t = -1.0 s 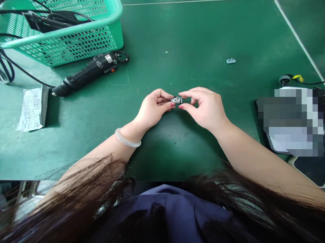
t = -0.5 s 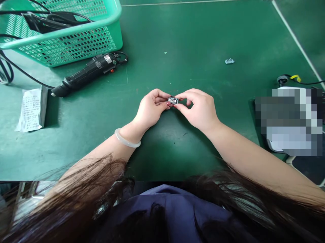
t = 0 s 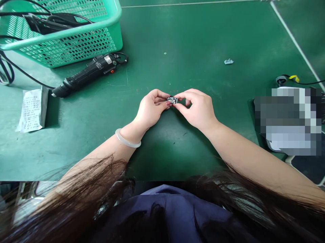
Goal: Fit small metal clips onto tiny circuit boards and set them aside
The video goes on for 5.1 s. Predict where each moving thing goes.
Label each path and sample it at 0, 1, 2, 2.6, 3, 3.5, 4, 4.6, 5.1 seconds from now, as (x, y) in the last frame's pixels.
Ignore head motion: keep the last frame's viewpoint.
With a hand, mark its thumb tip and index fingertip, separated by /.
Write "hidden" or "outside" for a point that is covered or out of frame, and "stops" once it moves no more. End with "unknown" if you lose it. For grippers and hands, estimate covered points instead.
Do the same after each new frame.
left hand: (171, 102)/(168, 99) (173, 102)/(169, 100) (173, 103)/(169, 101) (173, 104)/(169, 102) (172, 104)/(169, 102) (173, 105)/(175, 100) stops
right hand: (175, 103)/(173, 100) (178, 100)/(175, 103) (178, 102)/(176, 105) (177, 103)/(175, 106) (178, 103)/(176, 106) (178, 102)/(176, 105) stops

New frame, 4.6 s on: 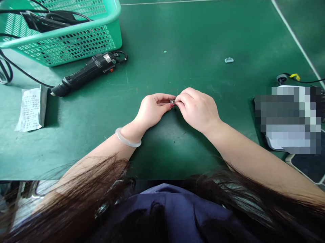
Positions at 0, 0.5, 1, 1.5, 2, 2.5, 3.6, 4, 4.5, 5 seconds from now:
left hand: (174, 106)/(176, 100) (174, 102)/(175, 99) (174, 102)/(174, 97) (174, 100)/(172, 95) (174, 99)/(172, 95) (171, 98)/(171, 94) (172, 98)/(171, 94) (174, 98)/(172, 95) (175, 99)/(173, 96) (175, 101)/(175, 98)

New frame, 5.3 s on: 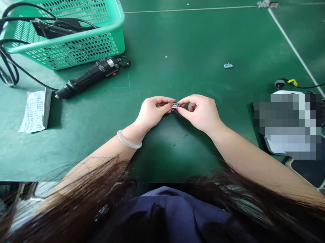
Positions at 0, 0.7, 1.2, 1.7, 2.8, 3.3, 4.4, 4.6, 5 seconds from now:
left hand: (175, 104)/(175, 102) (173, 103)/(174, 102) (174, 103)/(174, 103) (176, 109)/(175, 104) (176, 110)/(174, 104) (176, 110)/(175, 104) (174, 110)/(175, 105) stops

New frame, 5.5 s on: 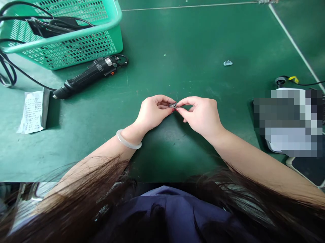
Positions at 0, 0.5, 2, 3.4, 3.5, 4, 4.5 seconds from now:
tiny blue circuit board: (173, 105) (173, 104) (173, 93) (81, 125) (81, 125) (79, 124) (63, 121)
left hand: (174, 110)/(175, 106) (175, 108)/(173, 102) (173, 105)/(171, 98) (77, 133)/(76, 125) (77, 134)/(75, 125) (79, 133)/(77, 128) (75, 131)/(69, 127)
right hand: (178, 108)/(176, 107) (177, 105)/(175, 103) (176, 104)/(177, 99) (177, 102)/(176, 91) (177, 102)/(177, 87) stops

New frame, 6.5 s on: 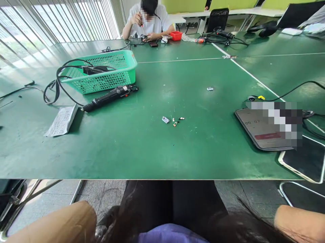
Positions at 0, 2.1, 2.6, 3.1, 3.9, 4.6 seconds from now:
small metal clip: (182, 118) (182, 118) (182, 118) (182, 118) (175, 117) (174, 114)

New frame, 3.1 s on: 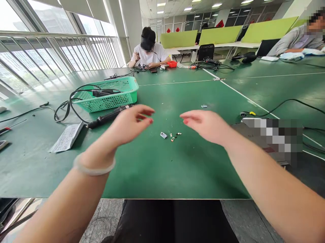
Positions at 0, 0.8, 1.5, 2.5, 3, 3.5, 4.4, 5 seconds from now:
tiny blue circuit board: (164, 135) (166, 135) (170, 132) stops
small metal clip: (179, 134) (174, 132) (172, 129) stops
left hand: (148, 119)/(150, 111) (166, 135)/(168, 133) (172, 134)/(171, 125) (173, 131)/(170, 124) (172, 129)/(173, 123) (170, 128)/(172, 123) (170, 133)/(172, 124) (171, 135)/(172, 124)

